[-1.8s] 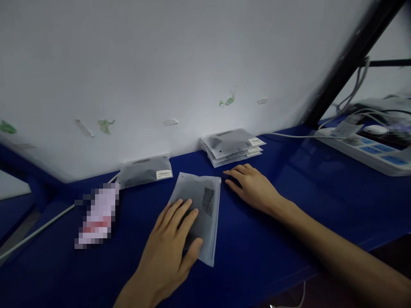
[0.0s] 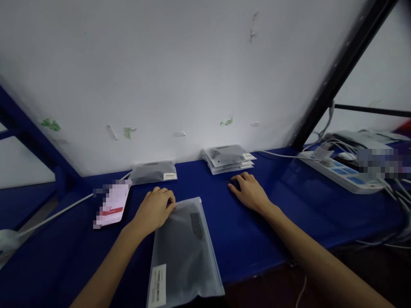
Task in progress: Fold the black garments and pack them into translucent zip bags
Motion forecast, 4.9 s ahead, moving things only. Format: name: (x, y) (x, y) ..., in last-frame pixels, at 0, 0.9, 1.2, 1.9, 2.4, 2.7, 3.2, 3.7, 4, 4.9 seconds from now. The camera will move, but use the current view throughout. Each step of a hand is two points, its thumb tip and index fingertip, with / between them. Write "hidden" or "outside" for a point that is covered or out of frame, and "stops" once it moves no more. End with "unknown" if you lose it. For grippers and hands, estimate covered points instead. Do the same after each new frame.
translucent zip bag with black garment: (184, 252) (160, 174) (150, 167) (154, 168) stops
translucent zip bag: (228, 155) (228, 155) (228, 155) (228, 155) (225, 157) (207, 179) (198, 214) (199, 215) (197, 213) (199, 216)
left hand: (174, 201)/(175, 206) (139, 159)/(139, 165) (130, 158)/(129, 171) (201, 204)/(202, 197) (199, 204)/(202, 199) (200, 200)/(200, 186) (198, 200)/(196, 191) (203, 207)/(199, 189) (203, 206)/(199, 190) (204, 211)/(202, 192)
right hand: (230, 184)/(232, 180) (230, 184)/(231, 179) (230, 184)/(230, 180) (233, 179)/(233, 177) (247, 164)/(244, 156) (226, 197)/(222, 193) (202, 189)/(205, 189) (200, 179)/(204, 184) (215, 202)/(218, 207) (233, 198)/(232, 191)

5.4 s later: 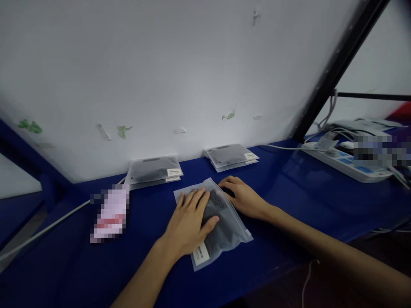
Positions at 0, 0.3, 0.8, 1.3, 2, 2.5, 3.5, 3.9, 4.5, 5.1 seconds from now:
translucent zip bag: (213, 222) (213, 221) (210, 221) (178, 225) (174, 227) (154, 228) (152, 226) stops
black garment: hidden (220, 224) (244, 191) (225, 198) (219, 201) (236, 194) (227, 192) (226, 190) (237, 193) (234, 213)
left hand: (217, 217)/(212, 194) (217, 216)/(210, 193) (213, 217)/(209, 194) (192, 203)/(193, 206) (212, 217)/(214, 210) (201, 206)/(199, 207) (198, 204)/(200, 204) (191, 186)/(191, 184) (186, 200)/(187, 199) (203, 273)/(205, 251)
right hand: (219, 192)/(215, 190) (212, 200)/(215, 203) (249, 181)/(253, 181) (222, 199)/(227, 200) (219, 192)/(222, 197) (289, 165)/(288, 169) (270, 185)/(266, 182) (263, 171)/(253, 165) (288, 178)/(288, 178) (305, 230)/(295, 220)

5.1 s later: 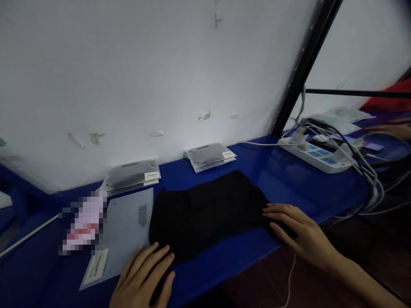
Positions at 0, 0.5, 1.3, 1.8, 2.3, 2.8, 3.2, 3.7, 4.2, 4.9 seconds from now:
black garment: (207, 214) (210, 219) (216, 215) (218, 222) (216, 217) (214, 210) (213, 210) (210, 214) (210, 216) (211, 218)
right hand: (272, 225)/(263, 216) (278, 224)/(267, 218) (249, 189)/(240, 185) (254, 193)/(249, 193) (241, 167)/(236, 163) (232, 177)/(228, 170) (238, 176)/(233, 169) (264, 218)/(257, 209) (263, 216)/(257, 207) (267, 216)/(264, 218)

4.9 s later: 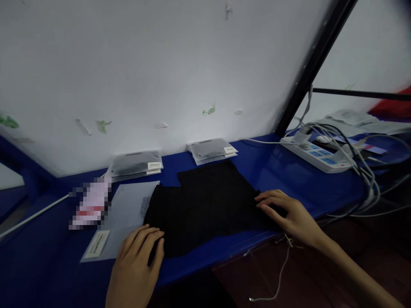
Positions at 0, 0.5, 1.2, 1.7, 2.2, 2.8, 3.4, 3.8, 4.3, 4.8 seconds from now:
black garment: (208, 206) (207, 206) (207, 209) (207, 203) (213, 209) (215, 211) (214, 211) (207, 215) (207, 203) (203, 195)
left hand: (162, 242)/(165, 233) (162, 244)/(164, 236) (179, 173)/(179, 172) (179, 169)/(180, 168) (191, 213)/(194, 204) (192, 214)/(194, 206) (186, 227)/(190, 217) (154, 269)/(168, 257) (151, 210)/(150, 208) (182, 207)/(182, 194)
right hand: (261, 207)/(258, 209) (262, 207)/(258, 206) (229, 163)/(228, 163) (232, 155)/(233, 156) (251, 196)/(242, 190) (253, 196)/(245, 190) (262, 198)/(255, 195) (283, 234)/(273, 228) (269, 180)/(267, 182) (237, 186)/(232, 180)

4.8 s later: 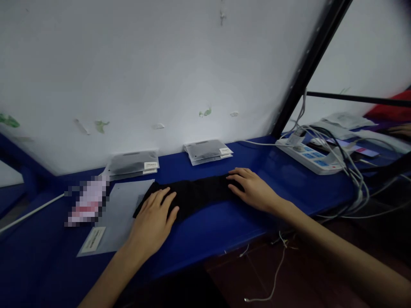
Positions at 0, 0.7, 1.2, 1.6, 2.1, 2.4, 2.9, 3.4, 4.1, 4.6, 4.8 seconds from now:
translucent zip bag: (121, 215) (121, 215) (121, 215) (121, 215) (121, 215) (121, 215) (121, 215) (121, 215) (120, 217) (159, 193) (165, 190)
black garment: (197, 195) (197, 197) (196, 197) (195, 198) (203, 200) (206, 202) (188, 197) (182, 205) (216, 208) (219, 220) (214, 217)
left hand: (176, 206)/(176, 194) (175, 216)/(176, 201) (174, 215)/(174, 201) (202, 228)/(201, 209) (218, 235)/(208, 215) (221, 236)/(207, 216) (225, 240)/(212, 218) (225, 244)/(214, 225) (146, 219)/(142, 215) (169, 203)/(171, 207) (174, 199)/(177, 202)
right hand: (231, 187)/(225, 181) (234, 192)/(228, 183) (235, 192)/(229, 182) (234, 172)/(231, 170) (239, 187)/(240, 185) (247, 193)/(251, 194) (211, 162)/(207, 162) (170, 191)/(170, 182) (215, 185)/(213, 186) (220, 194)/(217, 191) (212, 189)/(206, 186)

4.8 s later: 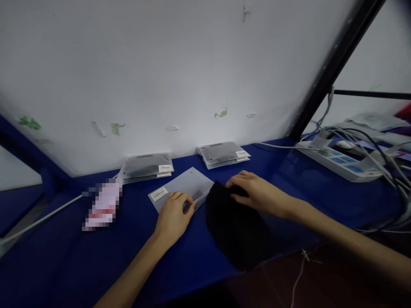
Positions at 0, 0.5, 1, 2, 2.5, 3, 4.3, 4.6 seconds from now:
translucent zip bag: (182, 193) (182, 185) (178, 180) (184, 184) (179, 185) (187, 192) (186, 201) (182, 202)
black garment: (238, 225) (209, 216) (200, 215) (194, 205) (191, 196) (187, 210) stops
left hand: (191, 203)/(195, 207) (186, 194)/(189, 195) (186, 190)/(187, 192) (179, 211)/(180, 212) (180, 211)/(182, 213) (170, 215)/(169, 210) (172, 238)/(178, 242) (169, 240)/(173, 246)
right hand: (233, 194)/(226, 191) (201, 205)/(197, 205) (195, 208)/(193, 204) (194, 199)/(194, 198) (187, 209)/(182, 203) (213, 210)/(206, 195) (191, 237)/(184, 225) (177, 240)/(179, 240)

